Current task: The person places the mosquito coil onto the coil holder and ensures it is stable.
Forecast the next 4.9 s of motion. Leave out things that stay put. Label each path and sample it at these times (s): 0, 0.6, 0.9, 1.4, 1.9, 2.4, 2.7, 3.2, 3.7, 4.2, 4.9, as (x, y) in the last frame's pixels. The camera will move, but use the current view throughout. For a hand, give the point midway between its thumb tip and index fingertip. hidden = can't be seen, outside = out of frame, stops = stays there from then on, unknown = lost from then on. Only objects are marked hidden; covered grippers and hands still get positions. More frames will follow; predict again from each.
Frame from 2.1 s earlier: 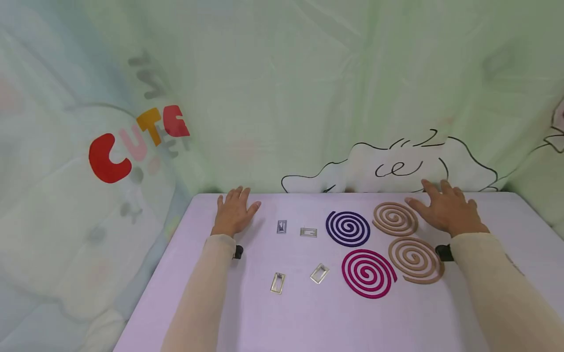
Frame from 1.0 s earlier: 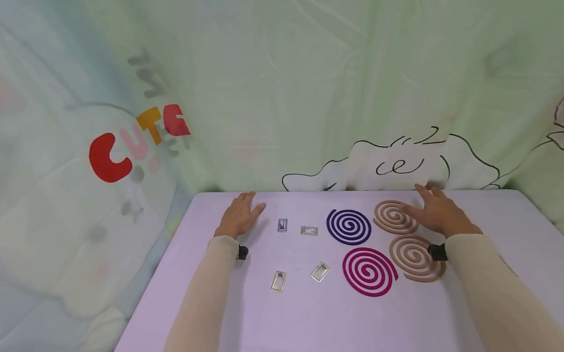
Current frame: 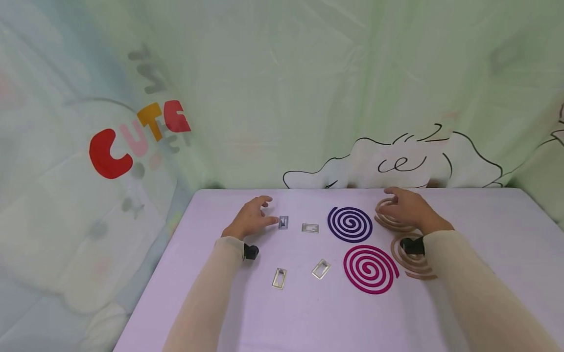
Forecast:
left hand: (288, 209) (294, 221) (295, 224) (294, 225) (294, 225) (295, 225) (294, 224) (291, 219) (293, 220) stops
right hand: (393, 201) (380, 215) (376, 219) (376, 220) (375, 222) (377, 221) (378, 220) (375, 216) (372, 215) stops

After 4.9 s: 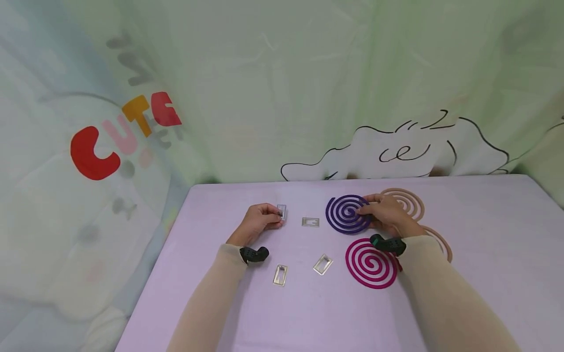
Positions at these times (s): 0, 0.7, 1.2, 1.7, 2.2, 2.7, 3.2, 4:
purple mosquito coil: (349, 213) (343, 210) (339, 211) (330, 212) (323, 215) (314, 216) (310, 219) (305, 221)
small metal coil holder: (281, 212) (286, 212) (287, 213) (289, 216) (292, 218) hidden hidden hidden
left hand: (294, 216) (297, 216) (299, 216) (301, 219) (305, 222) (305, 222) (305, 224) (309, 224)
right hand: (371, 204) (365, 200) (359, 202) (351, 204) (342, 206) (335, 206) (330, 209) (325, 210)

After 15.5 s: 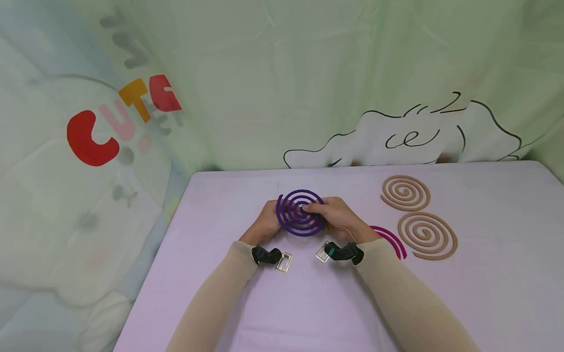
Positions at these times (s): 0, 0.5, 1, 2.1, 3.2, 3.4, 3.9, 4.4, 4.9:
purple mosquito coil: (301, 211) (301, 211) (301, 211) (297, 213) (291, 212) stops
left hand: (311, 212) (309, 212) (309, 211) (298, 204) (294, 205) stops

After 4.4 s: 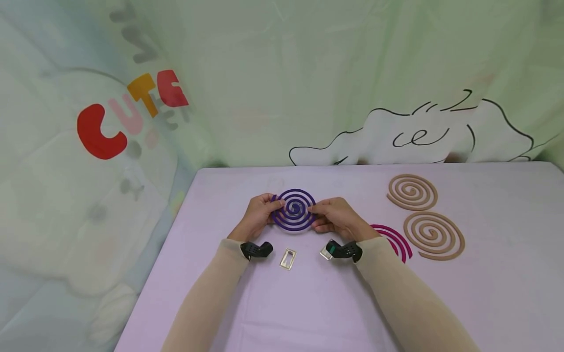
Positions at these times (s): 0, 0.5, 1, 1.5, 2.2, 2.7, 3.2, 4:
left hand: (296, 202) (295, 202) (295, 202) (295, 201) (295, 200) (291, 200) (283, 199) (272, 188)
right hand: (321, 211) (321, 211) (321, 210) (321, 210) (323, 210) (324, 210) (331, 207) (360, 180)

